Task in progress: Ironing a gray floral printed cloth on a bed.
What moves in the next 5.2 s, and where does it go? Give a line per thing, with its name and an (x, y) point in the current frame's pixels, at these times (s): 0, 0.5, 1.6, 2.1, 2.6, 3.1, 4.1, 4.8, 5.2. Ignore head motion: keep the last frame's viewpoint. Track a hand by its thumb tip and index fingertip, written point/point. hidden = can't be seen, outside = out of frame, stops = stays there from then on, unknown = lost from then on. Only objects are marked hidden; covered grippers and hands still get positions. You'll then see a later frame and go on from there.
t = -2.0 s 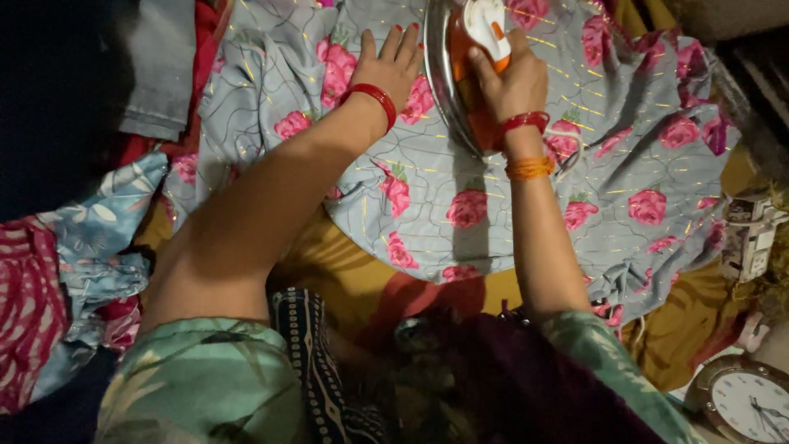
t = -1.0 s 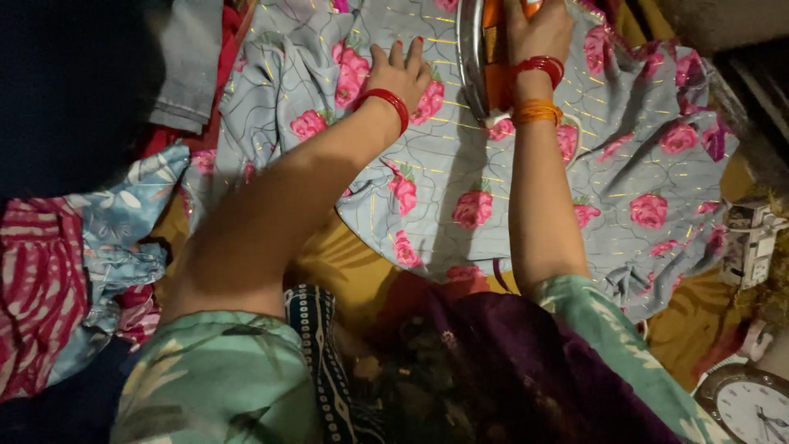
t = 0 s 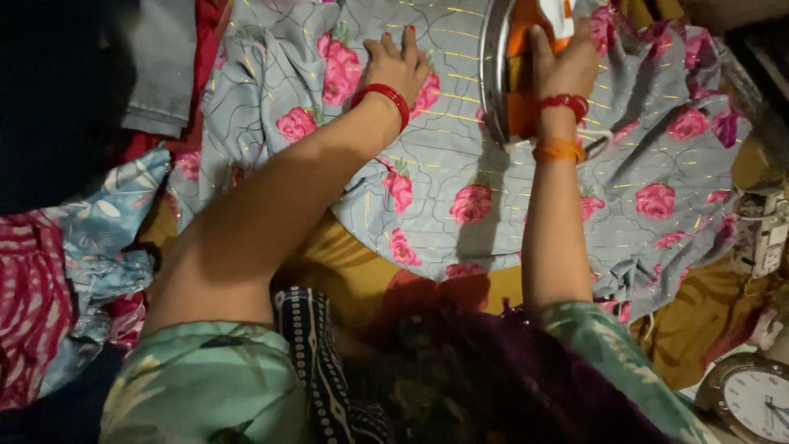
orange and white electric iron: (524, 62) (541, 53) (552, 106) (550, 88) (508, 87) (462, 121) (459, 107) (446, 131) (446, 95)
left hand: (409, 81)/(421, 50) (405, 89)/(424, 53) (400, 94)/(424, 60) (399, 111)/(421, 83) (409, 132)/(426, 107) (376, 151)/(392, 140) (368, 200)/(370, 198) (361, 248)/(367, 213) (371, 242)/(377, 228)
right hand: (536, 27)/(570, 21) (559, 11)/(595, 9) (560, 84)/(584, 81) (562, 59)/(585, 51) (515, 66)/(540, 65) (468, 105)/(491, 96) (461, 84)/(483, 75) (445, 113)/(470, 107) (447, 73)/(470, 69)

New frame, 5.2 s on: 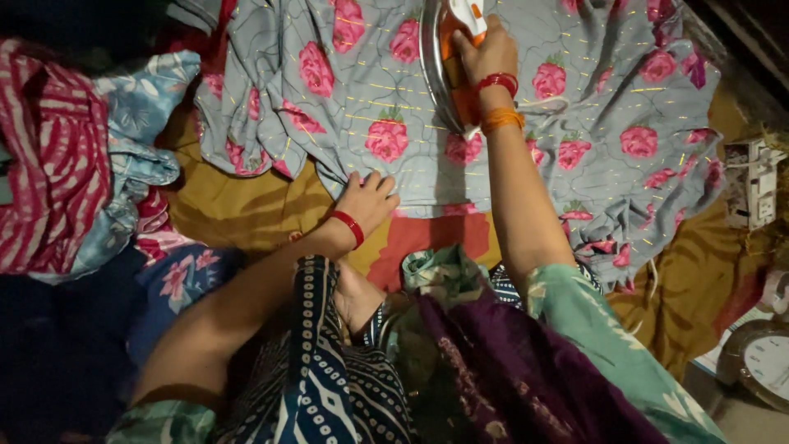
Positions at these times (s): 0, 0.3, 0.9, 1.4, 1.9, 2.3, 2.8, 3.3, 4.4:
orange and white electric iron: (456, 59) (446, 105) (436, 97) (423, 129) (430, 145) (444, 118) (465, 153) (490, 110) (481, 172)
left hand: (384, 212)/(390, 198) (382, 209)/(391, 200) (374, 185)/(379, 170) (355, 177)/(364, 145) (355, 185)/(366, 146) (353, 187)/(365, 149) (354, 190)/(366, 151) stops
right hand: (457, 36)/(480, 30) (446, 82)/(468, 74) (436, 78)/(456, 69) (424, 119)/(448, 112) (429, 132)/(454, 127) (443, 104)/(464, 100) (464, 138)/(488, 134) (493, 94)/(514, 92) (484, 159)/(504, 156)

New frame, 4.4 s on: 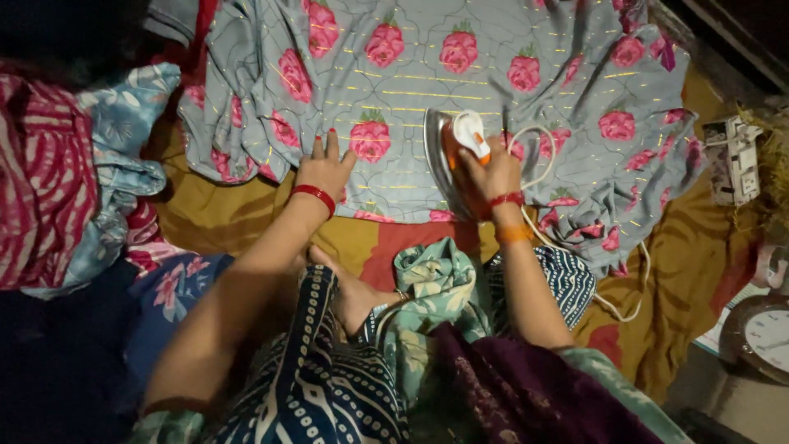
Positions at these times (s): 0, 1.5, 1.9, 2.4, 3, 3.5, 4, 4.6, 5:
orange and white electric iron: (462, 163) (422, 130) (408, 127) (395, 150) (391, 123) (377, 124) (380, 168) (374, 143) (367, 137)
left hand: (338, 186)/(345, 155) (339, 192)/(347, 152) (339, 181)/(347, 150) (339, 198)/(349, 152) (337, 205)/(345, 157) (346, 202)/(342, 160) (331, 180)/(325, 151) (329, 180)/(324, 151) (327, 180)/(320, 147)
right hand: (464, 149)/(485, 144) (420, 122)/(442, 111) (406, 117)/(431, 108) (393, 140)/(415, 129) (386, 114)/(411, 101) (373, 114)/(398, 105) (376, 159)/(399, 147) (368, 134)/(393, 124) (361, 128)/(388, 121)

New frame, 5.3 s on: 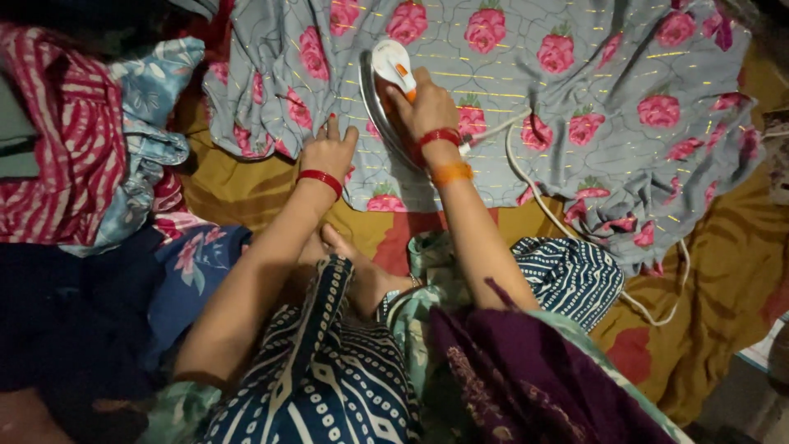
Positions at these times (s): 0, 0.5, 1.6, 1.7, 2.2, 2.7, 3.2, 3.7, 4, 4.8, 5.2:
orange and white electric iron: (394, 99) (448, 113) (512, 124) (515, 141) (548, 128) (534, 169) (539, 149) (517, 165) (521, 145) (498, 135) (486, 188)
left hand: (348, 165)/(347, 134) (348, 163)/(351, 137) (350, 170)/(353, 142) (351, 171)/(354, 142) (350, 172)/(354, 140) (353, 176)/(356, 142) (352, 174)/(355, 142) (351, 168)/(357, 141) (351, 174)/(355, 141) (349, 171)/(354, 142) (359, 191)/(356, 151)
right hand: (391, 93)/(417, 87) (445, 96)/(472, 97) (516, 103)/(540, 103) (519, 120)/(542, 115) (554, 105)/(577, 111) (540, 151)/(561, 154) (544, 129)/(563, 129) (520, 152)/(545, 142) (522, 129)/(544, 123) (500, 122)/(525, 120) (488, 186)/(506, 170)

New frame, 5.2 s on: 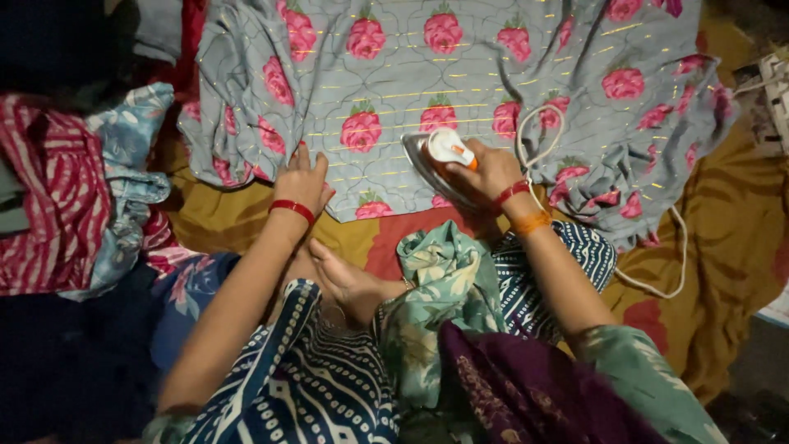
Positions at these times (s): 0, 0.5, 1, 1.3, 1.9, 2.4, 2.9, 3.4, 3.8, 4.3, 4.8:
orange and white electric iron: (449, 168) (502, 130) (506, 138) (516, 113) (468, 156) (489, 121) (496, 131) (485, 110) (494, 75) (471, 118) (476, 149)
left hand: (330, 195)/(318, 156) (308, 194)/(321, 168) (391, 179)/(413, 152) (428, 215)/(437, 164) (419, 221)/(420, 167) (420, 218)/(412, 163) (417, 217)/(412, 163) (406, 148)/(392, 112) (409, 153)/(398, 118) (406, 179)/(399, 137) (389, 183)/(379, 139)
right hand: (449, 166)/(465, 147) (501, 111)/(525, 106) (508, 124)/(534, 122) (516, 97)/(541, 97) (464, 157)/(478, 137) (491, 113)/(515, 105) (496, 120)/(516, 114) (487, 94)/(509, 95) (494, 51)/(517, 50) (468, 102)/(488, 92) (472, 136)/(485, 124)

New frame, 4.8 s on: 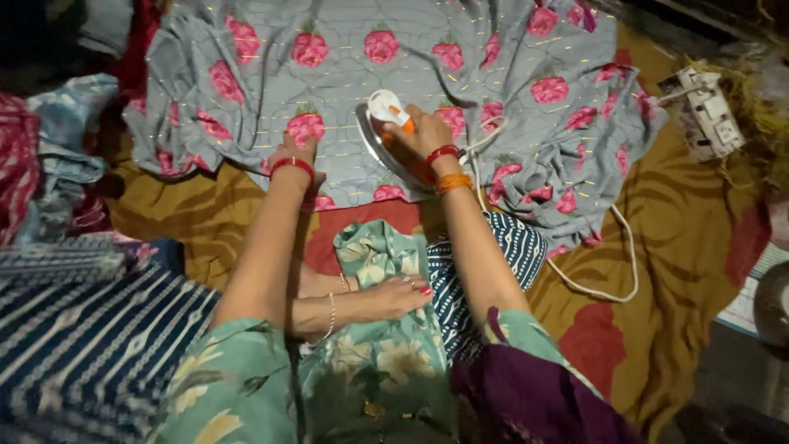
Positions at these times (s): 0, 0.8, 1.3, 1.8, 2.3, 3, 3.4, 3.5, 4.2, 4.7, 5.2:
orange and white electric iron: (394, 138) (378, 134) (343, 128) (328, 142) (324, 107) (317, 100) (325, 138) (324, 133) (342, 139) (349, 103) (353, 126)
left hand: (324, 176)/(314, 134) (314, 172)/(296, 123) (313, 172)/(292, 122) (313, 165)/(291, 119) (312, 166)/(290, 121) (310, 161)/(291, 122) (314, 162)/(295, 122) (314, 163)/(294, 122) (316, 158)/(298, 119) (316, 162)/(303, 121) (318, 162)/(304, 124)
right hand: (386, 125)/(404, 114) (371, 123)/(393, 112) (337, 115)/(365, 109) (319, 131)/(347, 128) (315, 93)/(342, 89) (308, 86)/(337, 81) (319, 125)/(346, 120) (318, 121)/(346, 117) (337, 123)/(365, 123) (343, 89)/(368, 85) (348, 112)/(374, 110)

